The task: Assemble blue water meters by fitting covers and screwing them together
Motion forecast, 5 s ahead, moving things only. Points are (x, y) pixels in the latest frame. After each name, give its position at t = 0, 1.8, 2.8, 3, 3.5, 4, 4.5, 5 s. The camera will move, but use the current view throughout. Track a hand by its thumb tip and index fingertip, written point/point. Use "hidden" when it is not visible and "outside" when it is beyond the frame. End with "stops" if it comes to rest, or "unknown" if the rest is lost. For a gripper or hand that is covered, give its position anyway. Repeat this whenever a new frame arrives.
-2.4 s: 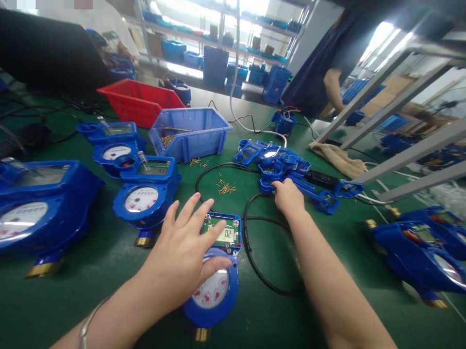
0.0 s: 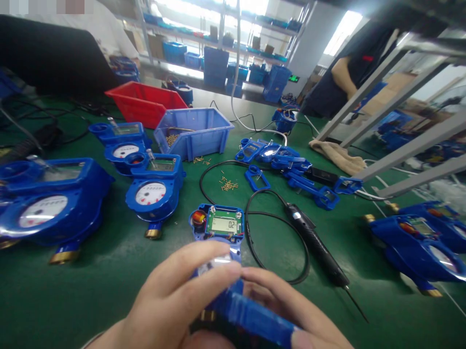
blue water meter: (216, 242) (213, 254) (211, 255) (211, 254) (216, 256) (213, 257) (217, 260) (215, 263)
blue meter cover with window: (251, 310) (268, 188) (210, 220) (212, 221) (216, 222) (212, 224) stops
left hand: (219, 309)/(227, 260) (203, 219)/(204, 210) (170, 207)/(202, 207) (175, 216)/(203, 208) (207, 254)/(207, 209) (201, 233)/(206, 209) (213, 233)/(206, 211) (207, 229)/(207, 212)
right hand: (305, 325)/(250, 264) (252, 221)/(271, 166) (220, 237)/(208, 197) (220, 238)/(210, 197) (226, 242)/(214, 196) (219, 249)/(214, 204) (228, 197)/(215, 211) (228, 199)/(217, 211)

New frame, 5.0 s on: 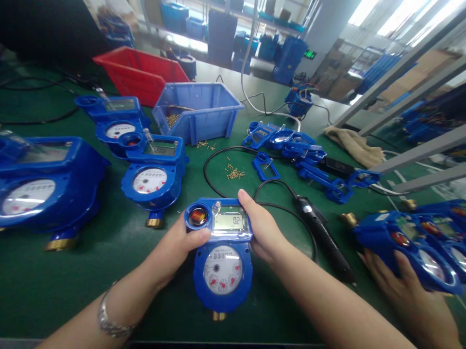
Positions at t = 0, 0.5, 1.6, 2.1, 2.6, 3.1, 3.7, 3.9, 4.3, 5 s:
blue water meter: (222, 259) (235, 241) (225, 237) (217, 230) (214, 227) (214, 219) stops
blue meter cover with window: (221, 220) (236, 261) (210, 269) (204, 267) (192, 264) (211, 254) (209, 258) (213, 257) (214, 255) (215, 253)
small brass screws: hidden hidden hidden hidden (223, 166) (242, 171) (247, 170) (249, 182) (240, 211) (239, 217)
left hand: (215, 224)/(213, 203) (217, 278)/(204, 195) (215, 233)/(224, 234) (213, 234)/(226, 225) (209, 227)/(223, 225) (202, 216)/(211, 220) (204, 216)/(212, 221) (204, 216)/(213, 219) (206, 218)/(214, 220) (206, 220)/(211, 222)
right hand: (237, 190)/(224, 203) (244, 293)/(243, 198) (244, 307)/(244, 273) (228, 248)/(227, 246) (218, 237)/(201, 229) (240, 173)/(242, 170) (241, 168)/(243, 168) (244, 183)/(251, 184) (244, 217)/(242, 217) (236, 223)/(243, 218)

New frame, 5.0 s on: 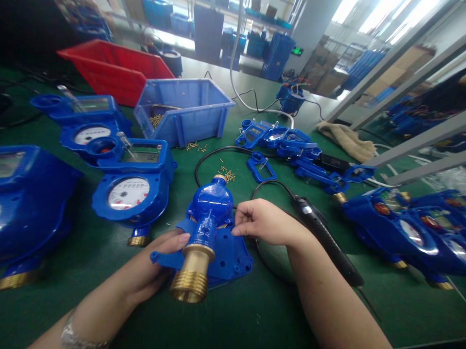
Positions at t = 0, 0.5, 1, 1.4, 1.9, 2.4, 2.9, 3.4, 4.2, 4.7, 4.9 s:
blue water meter: (208, 238) (207, 237) (207, 235) (209, 234) (207, 234) (207, 232) (209, 243) (211, 243) (210, 246) (215, 248) (215, 246)
blue meter cover with window: (208, 277) (210, 280) (205, 284) (199, 286) (190, 288) (188, 290) (194, 298) (198, 293) stops
black electric screwdriver: (328, 240) (328, 240) (328, 240) (328, 240) (328, 240) (328, 240) (316, 221) (312, 209) (299, 161) (303, 167) (300, 171)
small brass screws: (234, 231) (246, 271) (239, 276) (227, 296) (175, 316) (184, 322) hidden hidden hidden hidden hidden
left hand: (196, 238)/(203, 237) (197, 241)/(203, 241) (197, 239)/(203, 241) (199, 238)/(205, 241) (194, 235)/(204, 243) (197, 237)/(203, 242) (200, 242)/(208, 245) (200, 239)/(210, 244) (204, 242)/(213, 237) (207, 244)/(216, 233) (207, 248)/(215, 235)
right hand: (232, 234)/(239, 229) (245, 273)/(254, 271) (241, 279)/(248, 266) (250, 280)/(237, 284) (207, 292)/(194, 299) (226, 291)/(211, 292) (315, 227)/(327, 211) unknown

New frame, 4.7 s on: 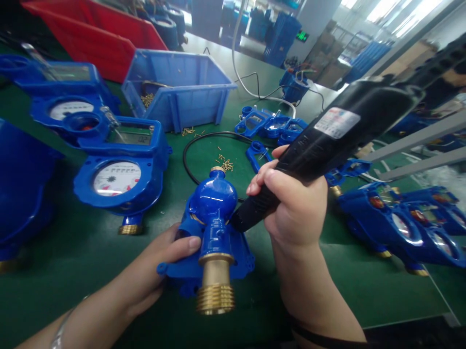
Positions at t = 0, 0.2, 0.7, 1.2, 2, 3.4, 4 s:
blue water meter: (213, 238) (213, 236) (213, 235) (216, 239) (210, 235) (209, 237) (207, 226)
blue meter cover with window: (200, 284) (198, 285) (197, 289) (201, 293) (191, 287) (190, 288) (187, 284)
black electric screwdriver: (317, 153) (316, 159) hidden (377, 245) hidden hidden hidden
left hand: (206, 234)/(214, 222) (205, 238)/(213, 224) (203, 243)/(212, 229) (207, 246)/(210, 227) (199, 239)/(209, 228) (200, 246)/(213, 219) (199, 246)/(208, 220)
right hand: (264, 174)/(277, 155) (264, 173)/(277, 146) (407, 232)/(434, 177) (325, 242)/(339, 211) unknown

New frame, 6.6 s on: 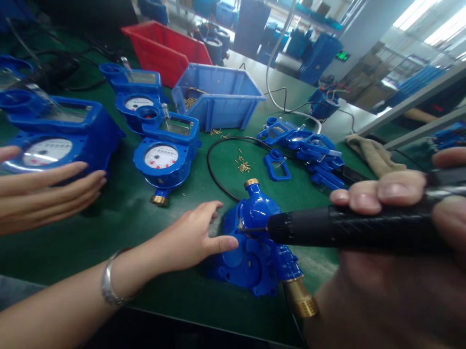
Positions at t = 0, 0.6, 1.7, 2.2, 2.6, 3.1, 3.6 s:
blue water meter: (255, 244) (256, 242) (236, 224) (242, 236) (236, 217) (230, 232) (232, 258)
blue meter cover with window: (233, 277) (238, 277) (227, 264) (232, 274) (223, 269) (229, 279) (243, 283)
black electric screwdriver: (371, 221) (303, 194) (447, 207) (323, 219) (343, 247) stops
left hand: (237, 237)/(227, 210) (241, 244)/(231, 219) (217, 227)/(206, 214) (262, 221)/(266, 219) (302, 278)/(287, 242) (263, 270)/(265, 245) (219, 281)/(231, 240)
right hand: (438, 199)/(440, 152) (288, 201)/(312, 171) (445, 180)/(415, 182) (321, 221)/(330, 214) (257, 276)/(256, 244) (238, 274)/(243, 218) (261, 264)/(253, 225)

